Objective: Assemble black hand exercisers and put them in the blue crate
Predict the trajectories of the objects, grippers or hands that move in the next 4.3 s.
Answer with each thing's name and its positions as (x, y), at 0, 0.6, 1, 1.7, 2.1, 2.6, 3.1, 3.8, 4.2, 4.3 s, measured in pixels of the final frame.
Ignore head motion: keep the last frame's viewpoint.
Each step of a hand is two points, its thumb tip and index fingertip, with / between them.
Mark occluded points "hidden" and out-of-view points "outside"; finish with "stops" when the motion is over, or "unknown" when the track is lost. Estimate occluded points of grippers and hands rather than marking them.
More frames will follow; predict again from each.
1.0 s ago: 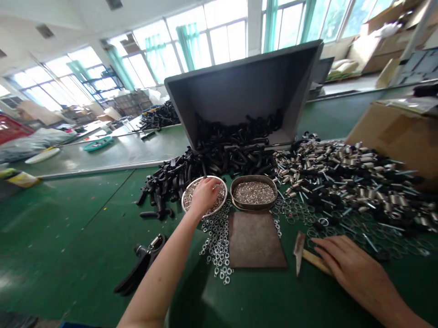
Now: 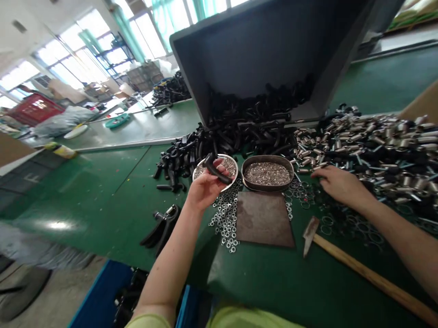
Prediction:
black exerciser handle: (216, 170) (209, 228) (201, 227) (241, 261) (260, 271) (257, 264) (254, 256) (266, 264) (252, 252) (251, 251)
metal coil spring: (314, 174) (303, 196) (285, 248) (267, 244) (274, 247) (273, 244) (263, 224) (281, 239) (252, 220) (243, 220)
black knob adjustment screw: hidden hidden hidden hidden hidden hidden hidden hidden (316, 169) (311, 178)
left hand: (218, 176)/(223, 162) (203, 228)/(210, 227) (217, 228)/(215, 223) (258, 256)/(255, 251) (281, 262)/(271, 256) unknown
right hand: (323, 177)/(311, 177) (307, 190)/(306, 189) (284, 239)/(285, 237) (261, 243)/(261, 237) (270, 247)/(265, 241) (276, 229)/(273, 227) (287, 214)/(286, 219) (295, 201)/(294, 205) (318, 175)/(314, 172) (312, 185)/(306, 179)

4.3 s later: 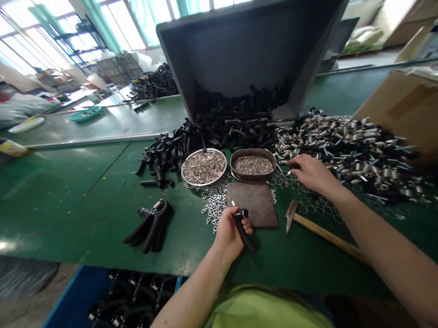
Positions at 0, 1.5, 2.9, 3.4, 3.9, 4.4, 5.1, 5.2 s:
black exerciser handle: (242, 230) (233, 209) (242, 213) (244, 213) (244, 214) (233, 205) (232, 219) (232, 218)
metal coil spring: (235, 204) (238, 194) hidden (248, 198) (248, 198) (245, 197) (236, 192) (240, 191)
black knob adjustment screw: (290, 165) hidden hidden hidden hidden hidden (227, 203) hidden
left hand: (239, 207)/(242, 214) (247, 215)/(233, 201) (249, 223)/(240, 204) (253, 223)/(245, 199) (252, 223)/(246, 200) (248, 208)/(237, 192) (225, 198)/(235, 200) (232, 202)/(237, 195)
right hand: (292, 171)/(287, 166) (237, 191)/(242, 200) (242, 200)/(243, 202) (260, 166)/(260, 168) (259, 173)/(257, 171) (259, 165)/(256, 165) (242, 199)/(245, 204) (245, 200)/(246, 200)

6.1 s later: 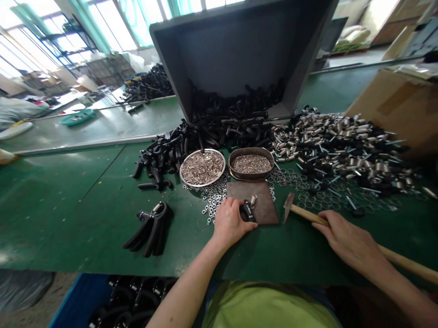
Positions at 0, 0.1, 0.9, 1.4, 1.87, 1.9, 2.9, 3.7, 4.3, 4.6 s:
wooden-handled hammer: (335, 226) (319, 217) (325, 227) (319, 226) stops
black exerciser handle: (246, 212) (246, 212) (246, 211) (262, 223) (274, 231) (274, 231) (255, 242) (259, 249) (251, 226) (251, 226)
black hooked exerciser handle: hidden hidden hidden hidden (152, 172) (154, 171) (235, 215) (239, 224) (233, 216) (233, 216)
metal coil spring: (253, 200) (253, 200) (253, 200) (263, 195) (265, 202) (264, 201) (251, 203) (254, 213) (245, 200) (245, 200)
black knob adjustment screw: hidden hidden hidden (268, 202) (277, 213) (278, 214) (269, 217) (263, 212) (260, 210) (260, 210)
left hand: (255, 225)/(243, 206) (255, 225)/(244, 205) (254, 223)/(242, 205) (231, 201)/(233, 193) (159, 167)/(153, 167) (159, 168)/(154, 167) (260, 222)/(248, 205) (259, 241)/(243, 202) (204, 177)/(203, 174) (204, 174)/(204, 176)
right hand: (316, 222)/(319, 222) (305, 214)/(297, 207) (301, 218)/(295, 205) (266, 207)/(259, 204) (265, 210)/(262, 209) (265, 209)/(262, 209) (262, 220)/(255, 213) (248, 216)/(249, 221) (221, 176)/(223, 179) (206, 171)/(207, 171)

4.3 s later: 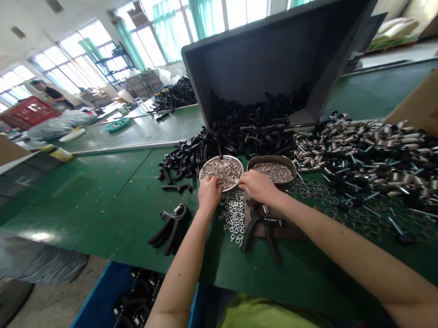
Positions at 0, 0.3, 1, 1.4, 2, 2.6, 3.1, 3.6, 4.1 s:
wooden-handled hammer: (352, 250) (352, 250) (352, 250) (352, 250) (374, 255) (330, 244) (316, 250) (336, 228) (311, 226)
black exerciser handle: (270, 240) (270, 240) (270, 240) (272, 241) (271, 240) (272, 241) (272, 241) (248, 220) (253, 217)
black hooked exerciser handle: (252, 227) (252, 227) (252, 227) (255, 216) (257, 211) (254, 218) (253, 219) (269, 229) (277, 231)
black knob adjustment screw: (281, 223) (281, 223) (281, 223) (279, 224) (282, 224) (283, 225) (266, 213) (251, 201) hidden
left hand: (222, 184)/(222, 181) (223, 181)/(223, 182) (245, 210)/(244, 211) (259, 215)/(257, 218) (265, 218)/(261, 220) (260, 224)/(257, 214) (255, 229)/(252, 222) (270, 229)/(266, 217) (264, 213)/(263, 204)
right hand: (240, 184)/(241, 187) (225, 178)/(225, 178) (263, 190)/(264, 194) (261, 201)/(263, 204) (343, 243)/(349, 244) (317, 227)/(305, 221) (296, 240)/(281, 224) (323, 215)/(316, 207) (279, 179)/(278, 177)

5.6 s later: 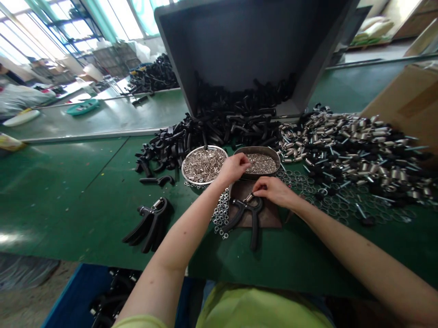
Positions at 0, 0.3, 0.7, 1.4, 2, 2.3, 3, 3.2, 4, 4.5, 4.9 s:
wooden-handled hammer: (289, 217) (289, 217) (297, 217) (315, 217) (295, 215) (300, 217) (293, 231) (302, 212) (327, 230) (346, 241) (346, 241)
black exerciser handle: (237, 216) (235, 218) (234, 219) (234, 222) (236, 223) (237, 224) (241, 213) (240, 213) (143, 224) (132, 228) (132, 228)
black hooked exerciser handle: (255, 222) (254, 222) (254, 221) (256, 221) (259, 222) (259, 220) (259, 223) (260, 220) (156, 223) (151, 220) (151, 220)
metal coil spring: (250, 197) (249, 197) (251, 197) (251, 197) (251, 196) (251, 197) (250, 198) (250, 198) (153, 204) stops
black knob adjustment screw: (233, 200) hidden hidden hidden hidden hidden (234, 203) (234, 202) (174, 207) (134, 210) (134, 210)
black exerciser handle: hidden hidden hidden hidden hidden hidden hidden hidden hidden (245, 133) (239, 121)
left hand: (248, 165)/(248, 165) (248, 199)/(246, 199) (250, 208)/(250, 209) (253, 209)/(252, 208) (251, 209)/(250, 208) (252, 210)/(249, 205) (244, 219)/(240, 218) (245, 219)/(240, 216) (148, 200)/(144, 200) (249, 136)/(247, 131) (248, 122)/(240, 122)
right hand: (254, 193)/(253, 194) (254, 194)/(253, 194) (273, 199)/(268, 196) (313, 210)/(301, 199) (289, 208)/(278, 192) (293, 210)/(281, 194) (291, 229)/(275, 212) (293, 208)/(283, 190) (324, 233)/(320, 220) (298, 160)/(290, 162) (296, 154)/(296, 152)

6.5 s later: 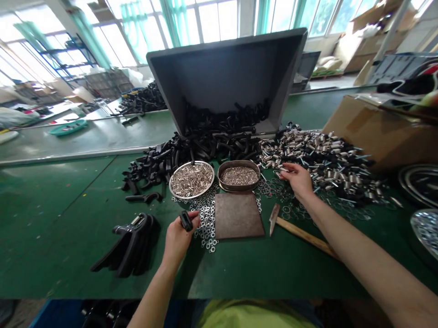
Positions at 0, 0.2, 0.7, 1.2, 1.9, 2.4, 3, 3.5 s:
black exerciser handle: (186, 221) (203, 223) (216, 227) (232, 239) (244, 239) (237, 232) (238, 234) (229, 233)
metal coil spring: (282, 169) (265, 178) (241, 220) (246, 212) (252, 225) (243, 208) (249, 216) (223, 210)
left hand: (200, 218)/(198, 213) (221, 218)/(219, 213) (237, 225)/(236, 220) (247, 227)/(240, 230) (260, 242)/(250, 243) (237, 209)/(247, 223) (245, 218)/(248, 231) (225, 211)/(229, 219)
right hand: (280, 170)/(281, 166) (267, 176)/(269, 176) (239, 221)/(240, 214) (242, 216)/(245, 208) (260, 198)/(258, 199) (252, 203)/(252, 206) (261, 199)/(258, 203) (277, 186)/(270, 182)

